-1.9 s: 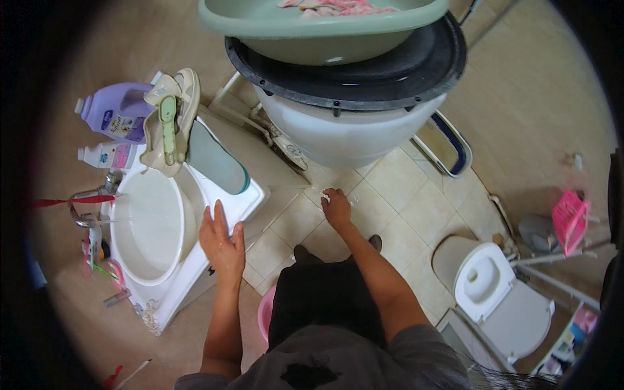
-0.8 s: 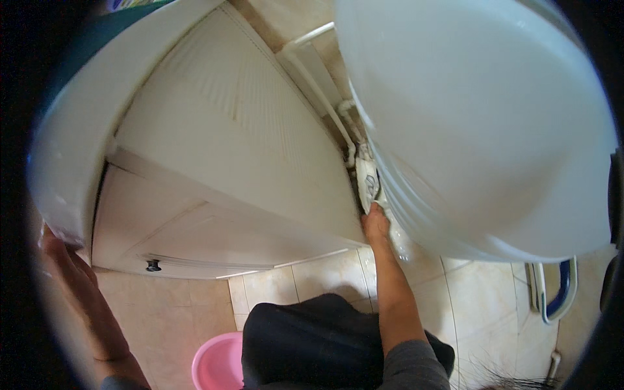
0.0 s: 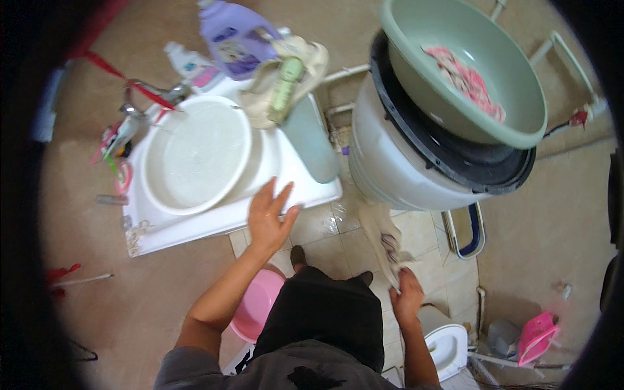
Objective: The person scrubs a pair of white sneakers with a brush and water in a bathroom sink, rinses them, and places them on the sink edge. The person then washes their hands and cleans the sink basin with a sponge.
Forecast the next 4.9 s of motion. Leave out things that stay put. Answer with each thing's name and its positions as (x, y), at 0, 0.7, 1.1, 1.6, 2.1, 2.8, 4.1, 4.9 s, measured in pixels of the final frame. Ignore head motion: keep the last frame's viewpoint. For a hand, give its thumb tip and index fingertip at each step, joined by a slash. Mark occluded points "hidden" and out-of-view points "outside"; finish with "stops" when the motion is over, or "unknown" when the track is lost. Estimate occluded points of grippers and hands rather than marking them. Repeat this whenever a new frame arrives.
white sneaker: (384, 242) (198, 164) (216, 165) (217, 175) (221, 172) (223, 185) (210, 153) (241, 176)
left hand: (298, 207)/(290, 186) (163, 170)/(166, 161) (201, 181)/(193, 160) (201, 177)/(205, 170) (208, 170)/(209, 165) (216, 171)/(219, 165) (187, 142)/(211, 134) (208, 137)/(229, 133)
right hand: (392, 288)/(399, 273) (233, 170)/(227, 161) (228, 157)/(240, 132) (206, 174)/(205, 163) (218, 153)/(217, 146) (228, 158)/(226, 154) (204, 182)/(192, 136) (224, 195)/(228, 146)

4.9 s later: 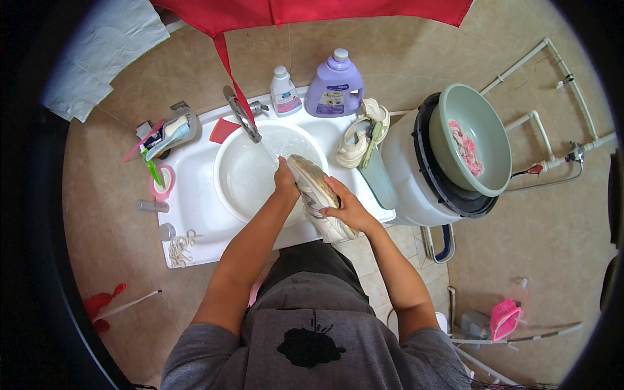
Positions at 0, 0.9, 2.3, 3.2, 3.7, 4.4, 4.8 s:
white sneaker: (320, 198) (368, 195) stops
white shoelaces: (180, 248) (180, 248) hidden hidden (284, 169) (279, 181) (274, 183)
left hand: (279, 159)/(296, 157) (313, 183)/(312, 180) (283, 174)/(290, 181) (277, 170)/(272, 170) (290, 171)/(287, 172) (265, 164)/(277, 170) (256, 167)/(268, 169)
right hand: (323, 214)/(325, 176) (382, 189)/(380, 180) (288, 171)/(278, 179) (292, 170)/(272, 173) (293, 160)/(279, 160) (265, 116)/(273, 106) (283, 147)/(281, 152)

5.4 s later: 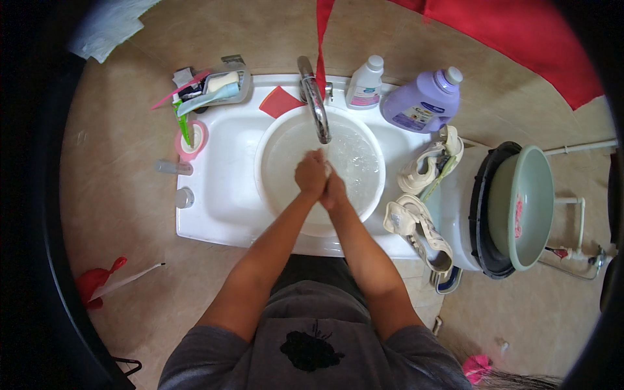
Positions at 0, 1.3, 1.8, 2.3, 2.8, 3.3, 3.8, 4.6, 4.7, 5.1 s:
white shoelaces: hidden hidden (335, 183) (317, 188) (327, 185) (325, 193) (265, 171) hidden hidden hidden
white plastic basin: (320, 169) (320, 169) (320, 169) (320, 169) (320, 169) (320, 169) (322, 168) (307, 168) (305, 169) (297, 172)
left hand: (321, 153)/(311, 150) (311, 158)/(310, 158) (328, 168)/(333, 183) (302, 158)/(309, 172) (323, 166)/(325, 166) (326, 169)/(328, 174) (273, 168)/(260, 170) (256, 168)/(250, 162) stops
right hand: (328, 160)/(314, 155) (327, 172)/(311, 173) (338, 160)/(327, 161) (324, 180)/(322, 179) (335, 171)/(321, 162) (329, 176)/(329, 167) (349, 194)/(379, 184) (342, 205)/(357, 190) (337, 209)/(351, 193) (321, 218)/(339, 200)

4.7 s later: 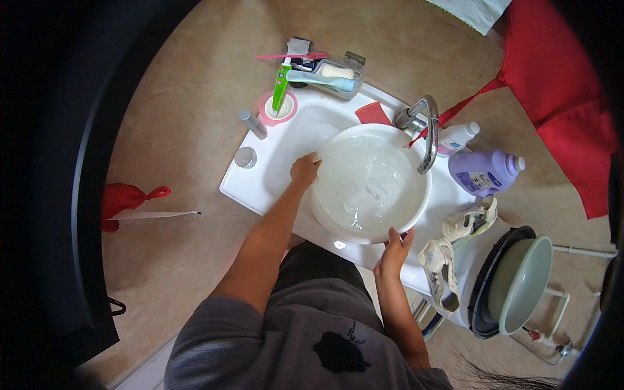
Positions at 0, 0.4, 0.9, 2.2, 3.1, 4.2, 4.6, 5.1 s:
white shoelaces: hidden hidden hidden (365, 194) (340, 205) (353, 192) (342, 193) (351, 196)
red scouring sponge: (372, 114) (372, 114) (372, 114) (380, 114) (311, 153) (298, 174) (290, 178) (297, 181)
left hand: (320, 161)/(315, 152) (318, 160)/(311, 154) (322, 169)/(312, 162) (369, 124)/(383, 116) (301, 171)/(309, 158) (294, 194)/(291, 176) (317, 180)/(315, 178) (291, 200)/(287, 178)
right hand: (392, 229)/(405, 220) (380, 231)/(397, 222) (401, 227)/(416, 217) (360, 196)/(361, 189) (339, 207)/(341, 198) (345, 200)/(346, 190) (336, 196)/(341, 187) (350, 201)/(355, 196)

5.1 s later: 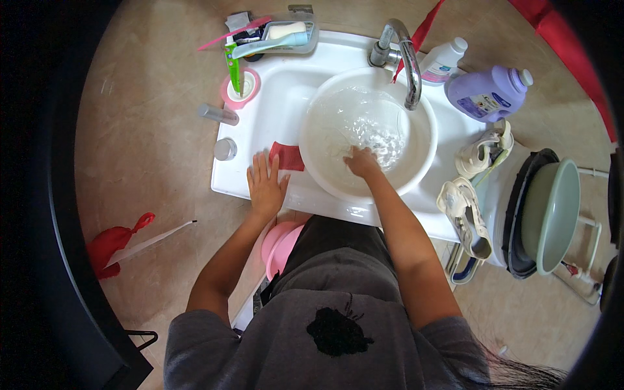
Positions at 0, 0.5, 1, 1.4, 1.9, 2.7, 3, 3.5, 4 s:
white shoelaces: (351, 152) (334, 155) (324, 165) (259, 172) (349, 145) (359, 147) (353, 128) (350, 136) (336, 110)
left hand: (285, 175)/(274, 155) (350, 229)/(352, 202) (296, 216)/(299, 196) (281, 160)/(280, 154) (332, 142)/(332, 135) (361, 118)/(368, 134) (352, 106)/(353, 106) (356, 110)/(363, 114) (346, 82)/(346, 95)
right hand: (350, 158)/(355, 150) (333, 133)/(328, 148) (314, 159)/(312, 158) (251, 152)/(261, 167) (360, 121)/(356, 123) (365, 127)/(351, 126) (356, 115)/(346, 109) (378, 137)/(390, 123) (403, 159)/(425, 152)

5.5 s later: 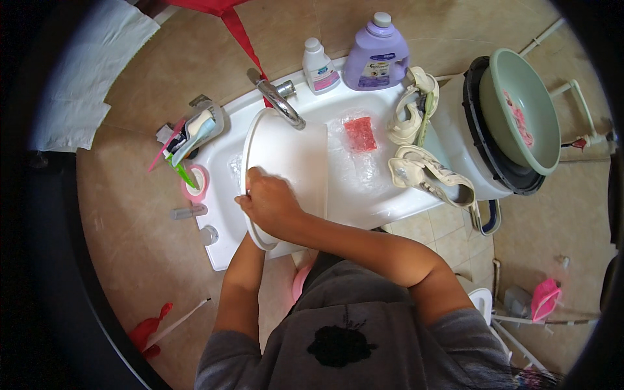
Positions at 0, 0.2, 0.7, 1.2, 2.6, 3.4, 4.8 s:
white shoelaces: hidden hidden hidden (217, 226) (239, 203) (287, 240) (201, 240)
white plastic basin: (286, 177) (280, 179) (287, 181) (270, 191) (294, 171) (297, 168) (255, 190)
chrome faucet handle: (288, 90) (288, 90) (288, 90) (288, 90) hidden (300, 87) (294, 90)
left hand: (289, 185)/(288, 179) (291, 187)/(291, 183) (276, 197)/(277, 196) (219, 209)/(216, 208) (237, 186)/(233, 182) (274, 220)/(276, 221) (201, 213)/(203, 215)
right hand: (241, 200)/(253, 187) (224, 200)/(238, 190) (239, 204)/(256, 204) (322, 211)/(333, 214) (326, 228)/(334, 238) (296, 93)/(292, 82) (321, 169)/(314, 159)

